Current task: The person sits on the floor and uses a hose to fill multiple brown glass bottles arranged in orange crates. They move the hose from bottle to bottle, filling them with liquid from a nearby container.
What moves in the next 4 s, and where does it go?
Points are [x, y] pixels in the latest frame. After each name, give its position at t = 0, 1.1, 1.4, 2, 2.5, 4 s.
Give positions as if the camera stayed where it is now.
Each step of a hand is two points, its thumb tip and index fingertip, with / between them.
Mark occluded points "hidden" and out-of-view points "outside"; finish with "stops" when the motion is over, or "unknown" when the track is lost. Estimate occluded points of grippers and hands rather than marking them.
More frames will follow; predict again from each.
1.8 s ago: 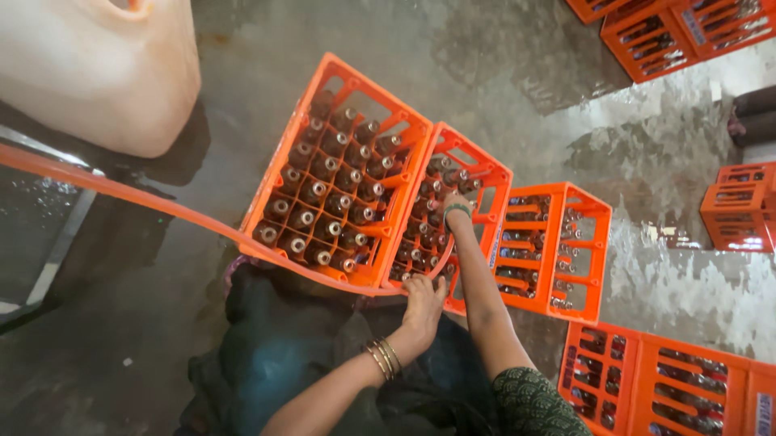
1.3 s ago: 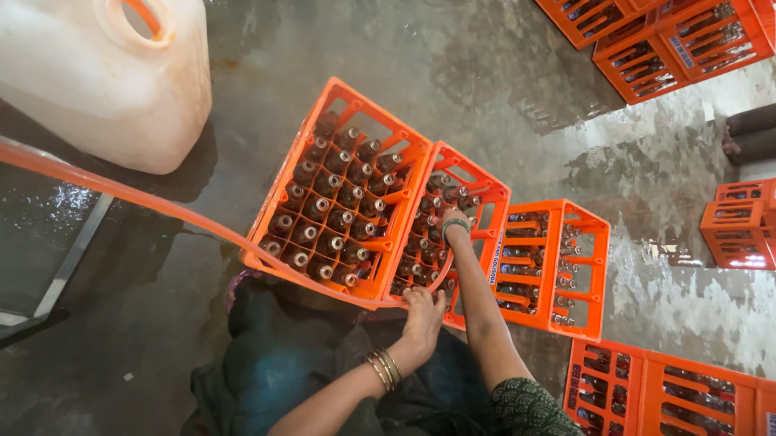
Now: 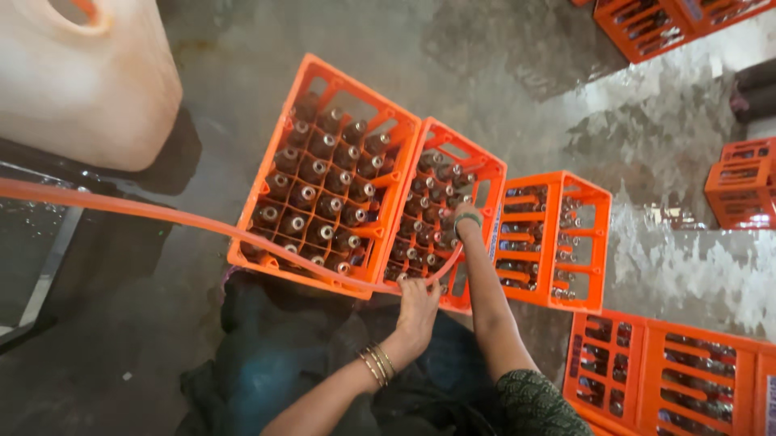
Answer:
orange hose: [245, 236] [241, 244] [249, 259] [247, 258] [242, 272] [253, 210]
right hand: [442, 209]/[460, 209] [442, 210]/[458, 215] [465, 219]/[474, 219] [466, 224]/[472, 225] [460, 221]/[468, 225] [470, 203]/[478, 209]

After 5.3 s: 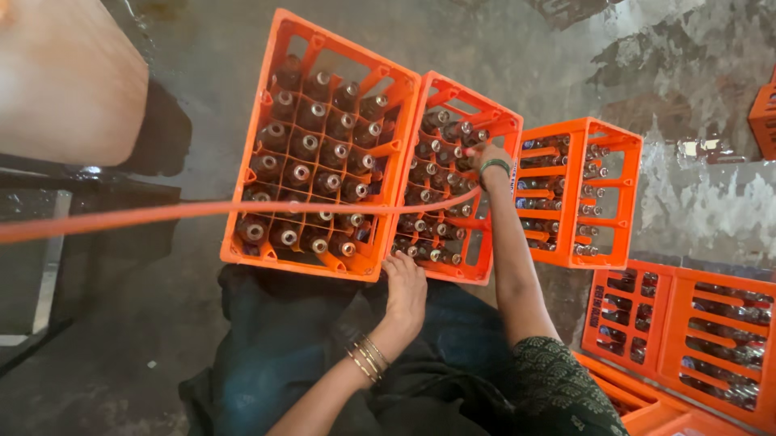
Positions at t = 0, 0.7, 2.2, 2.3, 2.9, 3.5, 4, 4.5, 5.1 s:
right hand: [469, 153]/[475, 152] [464, 149]/[472, 150] [453, 145]/[454, 139] [454, 144]/[454, 136] [453, 146]/[454, 143] [454, 145]/[454, 139] [431, 129]/[435, 128] stops

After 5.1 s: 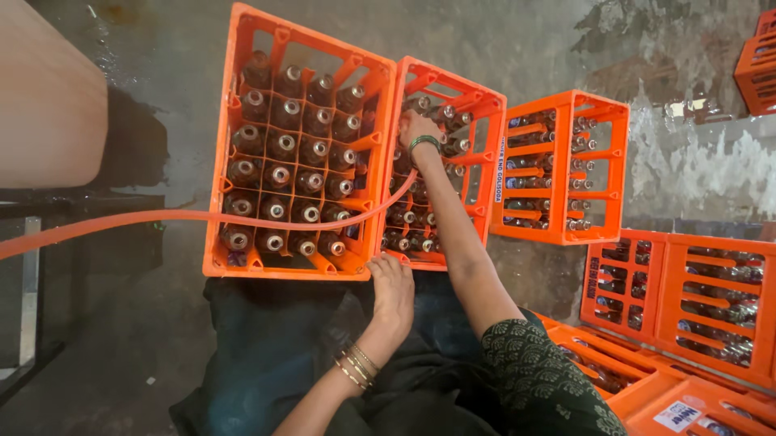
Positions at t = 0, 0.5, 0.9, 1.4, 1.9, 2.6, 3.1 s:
orange hose: [226, 218] [219, 220] [217, 217] [219, 225] [220, 207] [218, 215] [221, 192]
right hand: [405, 122]/[406, 117] [402, 123]/[408, 116] [422, 99]/[423, 94] [411, 92]/[413, 84] [412, 95]/[411, 87] [409, 96]/[409, 87] [434, 99]/[436, 96]

